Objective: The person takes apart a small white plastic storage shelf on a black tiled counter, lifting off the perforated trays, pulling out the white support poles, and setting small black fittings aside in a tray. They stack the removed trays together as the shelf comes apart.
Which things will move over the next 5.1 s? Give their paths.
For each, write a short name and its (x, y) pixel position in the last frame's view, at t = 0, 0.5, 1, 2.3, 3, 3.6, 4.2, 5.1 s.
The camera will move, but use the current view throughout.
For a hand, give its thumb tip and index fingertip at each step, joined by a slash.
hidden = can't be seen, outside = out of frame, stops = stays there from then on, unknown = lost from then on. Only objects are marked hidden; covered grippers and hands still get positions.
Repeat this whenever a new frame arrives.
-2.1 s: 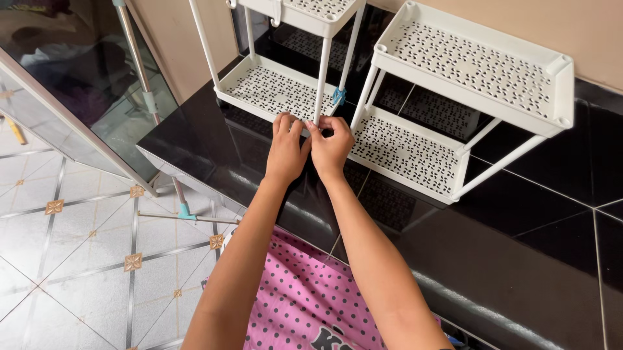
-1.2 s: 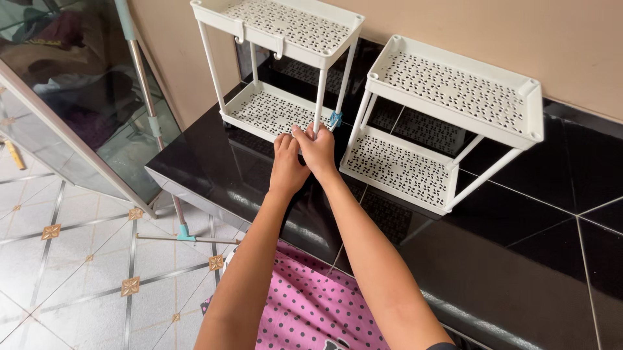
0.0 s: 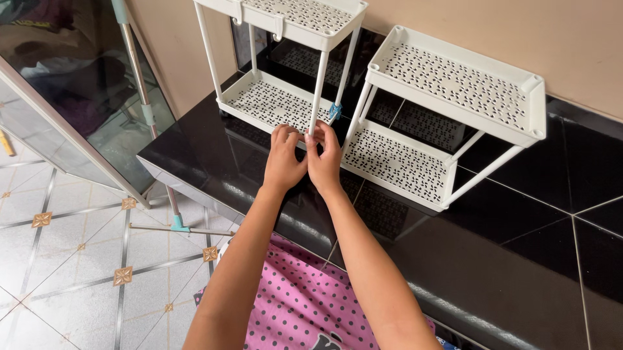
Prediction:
white support pole: (318, 93) (318, 94) (318, 97) (296, 108) (275, 105) (294, 108) stops
white two-tier plastic shelf: (433, 123) (433, 123) (433, 123) (433, 123) (433, 123) (433, 123) (398, 114) (387, 111)
left hand: (309, 151)/(301, 140) (293, 140)/(291, 125) (297, 55)/(309, 24) (278, 125)/(267, 109) (292, 135)/(281, 128) (309, 151)/(300, 130) (298, 138)/(283, 123) (301, 149)/(294, 127)
right hand: (307, 136)/(314, 122) (299, 133)/(307, 122) (293, 131)/(305, 125) (318, 145)/(321, 128) (324, 132)/(314, 115) (330, 153)/(335, 150) (320, 166)/(325, 149) (331, 160)/(332, 153)

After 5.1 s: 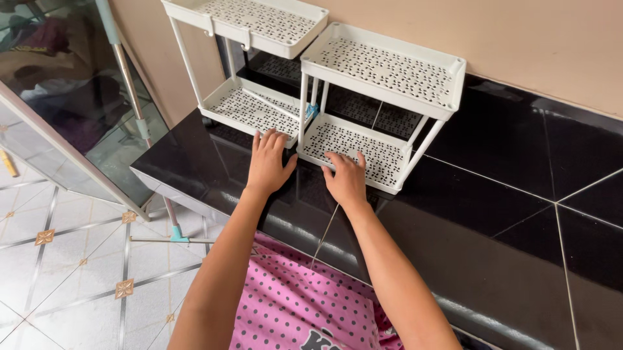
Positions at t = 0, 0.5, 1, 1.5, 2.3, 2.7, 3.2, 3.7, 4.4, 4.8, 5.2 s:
white perforated tray with hooks: (251, 21) (251, 21) (251, 21) (251, 21) (290, 39) (310, 43) (325, 50) (330, 47) stops
white wheeled tray with blue clip: (255, 113) (255, 113) (255, 113) (255, 113) (289, 131) (299, 133) (303, 137) stops
white support pole: (187, 62) (187, 62) (187, 62) (187, 62) (187, 62) (187, 62) (187, 62) (251, 95) (259, 93) (257, 93) (255, 97)
white two-tier plastic shelf: (370, 113) (382, 118) (382, 116) (402, 118) (437, 137) stops
left hand: (295, 156)/(286, 135) (299, 172)/(300, 143) (286, 150)/(284, 130) (280, 155)/(282, 130) (267, 153)/(251, 127) (267, 139)/(249, 132) (284, 146)/(258, 133) (275, 149)/(263, 139) (279, 151)/(264, 139) (273, 146)/(265, 138) (228, 106)/(226, 96)
right hand: (325, 165)/(326, 158) (305, 153)/(304, 140) (307, 155)/(301, 145) (339, 167)/(338, 167) (325, 157)/(329, 158) (315, 161)/(312, 152) (303, 164)/(307, 154) (259, 140)/(264, 133) (261, 135)/(265, 134) (260, 137)/(265, 123) (267, 95)/(273, 81)

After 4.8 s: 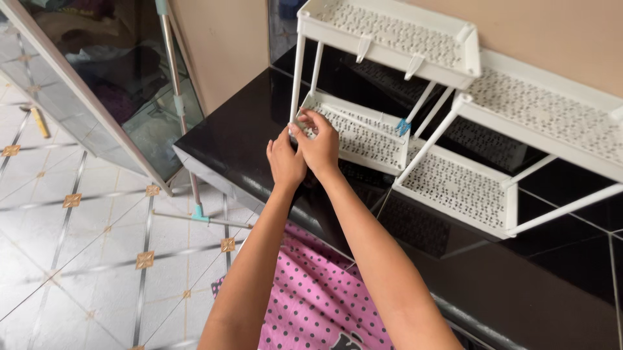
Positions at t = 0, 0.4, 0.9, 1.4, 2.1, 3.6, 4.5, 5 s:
white perforated tray with hooks: (389, 37) (389, 37) (389, 34) (381, 34) (381, 34) (317, 33) (321, 38) (324, 41)
white wheeled tray with blue clip: (352, 133) (352, 133) (352, 133) (352, 133) (352, 133) (297, 114) (303, 117) (301, 117)
white support pole: (297, 80) (294, 83) (296, 88) (321, 134) (323, 116) stops
left hand: (303, 135)/(296, 126) (265, 90)/(263, 79) (306, 24)/outside (287, 47)/(277, 28) (340, 151)/(331, 134) (327, 145)/(321, 138) (337, 156)/(329, 146) (337, 156)/(328, 149)
right hand: (292, 125)/(298, 111) (306, 83)/(314, 68) (297, 62)/(299, 60) (334, 113)/(341, 101) (354, 149)/(356, 128) (337, 154)/(350, 134) (350, 154)/(349, 143) (367, 141)/(360, 132)

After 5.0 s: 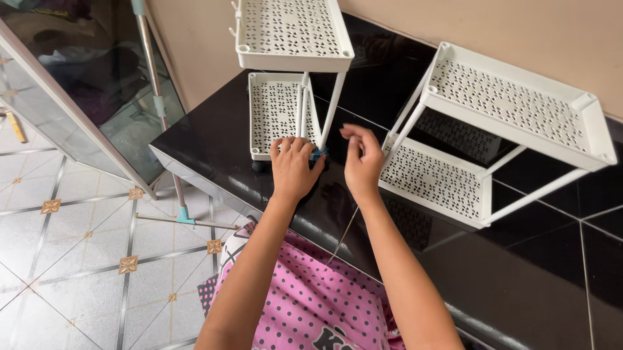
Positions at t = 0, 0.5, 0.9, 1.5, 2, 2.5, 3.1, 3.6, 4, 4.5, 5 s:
white perforated tray with hooks: (290, 27) (290, 27) (290, 27) (290, 27) (290, 27) (290, 27) (283, 13) (282, 20) (272, 28) (269, 36) (273, 45)
white support pole: (333, 107) (334, 110) (334, 106) (332, 96) (327, 100) (329, 96) (324, 105) (324, 124) (332, 142) (329, 140) (315, 142)
left hand: (322, 155)/(313, 147) (318, 161)/(309, 154) (315, 159)/(309, 152) (317, 157)/(309, 150) (313, 155)/(307, 141) (304, 81)/(295, 65) (316, 41)/(330, 47) (317, 47)/(332, 51) (305, 66)/(313, 69) (295, 98)/(298, 90) (313, 125)/(303, 117)
right hand: (350, 139)/(343, 130) (314, 147)/(321, 143) (314, 143)/(317, 138) (315, 139)/(319, 133) (314, 138)/(317, 129) (309, 129)/(316, 112) (314, 98)/(317, 97) (318, 111)/(311, 109) (332, 131)/(319, 124) (322, 138)/(325, 129) (308, 148)/(321, 129)

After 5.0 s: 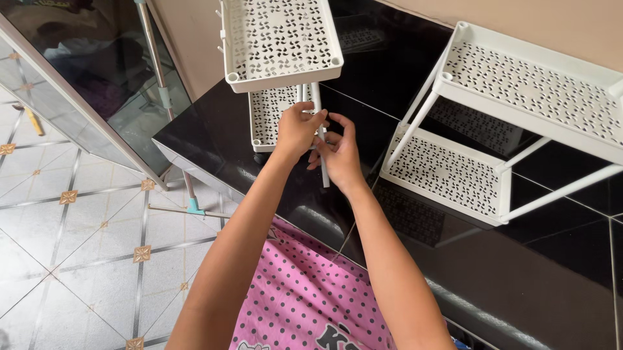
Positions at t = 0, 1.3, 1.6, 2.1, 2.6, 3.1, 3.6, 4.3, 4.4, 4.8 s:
white perforated tray with hooks: (279, 34) (279, 34) (279, 34) (290, 23) (299, 27) (307, 31) (306, 30) (292, 20) (294, 15) outside
white wheeled tray with blue clip: (280, 115) (280, 115) (280, 115) (293, 110) (287, 108) (290, 109) (293, 118) (287, 114) (289, 110) (294, 94)
white support pole: (320, 134) (310, 102) stops
left hand: (322, 114)/(311, 107) (304, 129)/(300, 119) (306, 137)/(302, 126) (289, 122)/(286, 118) (307, 137)/(301, 120) (249, 115)/(223, 101) (284, 145)/(253, 132) (270, 136)/(256, 141) (274, 137)/(262, 137) (309, 148)/(305, 122)
right hand: (316, 138)/(330, 118) (309, 142)/(313, 126) (312, 141)/(317, 130) (322, 135)/(326, 127) (328, 126)/(341, 113) (333, 139)/(331, 138) (333, 133)/(347, 115) (302, 160)/(323, 118) (312, 148)/(330, 113) (329, 133)/(337, 114)

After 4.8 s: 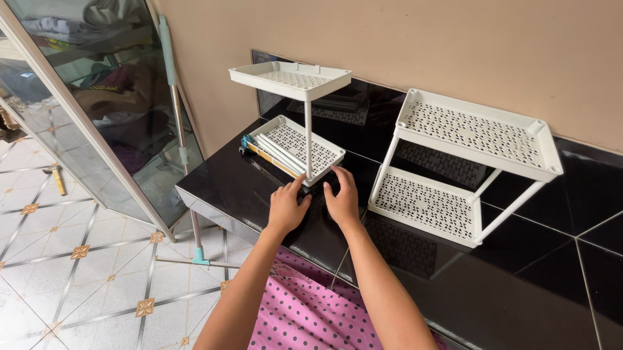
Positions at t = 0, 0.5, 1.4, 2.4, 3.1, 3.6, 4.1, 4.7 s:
white perforated tray with hooks: (290, 78) (299, 84) (294, 89) (294, 89) (294, 89) (281, 95) (285, 91) (297, 115)
white wheeled tray with blue clip: (294, 150) (303, 153) (304, 158) stops
white support pole: (309, 139) (337, 143) (339, 141) (340, 145) (338, 146) (335, 144) (336, 138) (340, 157)
left hand: (309, 197)/(304, 174) (333, 190)/(330, 179) (331, 186)/(330, 182) (333, 186)/(331, 183) (328, 187)/(326, 185) (330, 186)/(329, 183) (319, 107)/(321, 80) (317, 128)/(328, 109)
right hand: (326, 183)/(333, 166) (337, 178)/(340, 167) (332, 175)/(337, 174) (332, 176)/(337, 175) (329, 178)/(331, 174) (332, 176)/(338, 172) (333, 175)/(337, 172) (338, 168)/(331, 169)

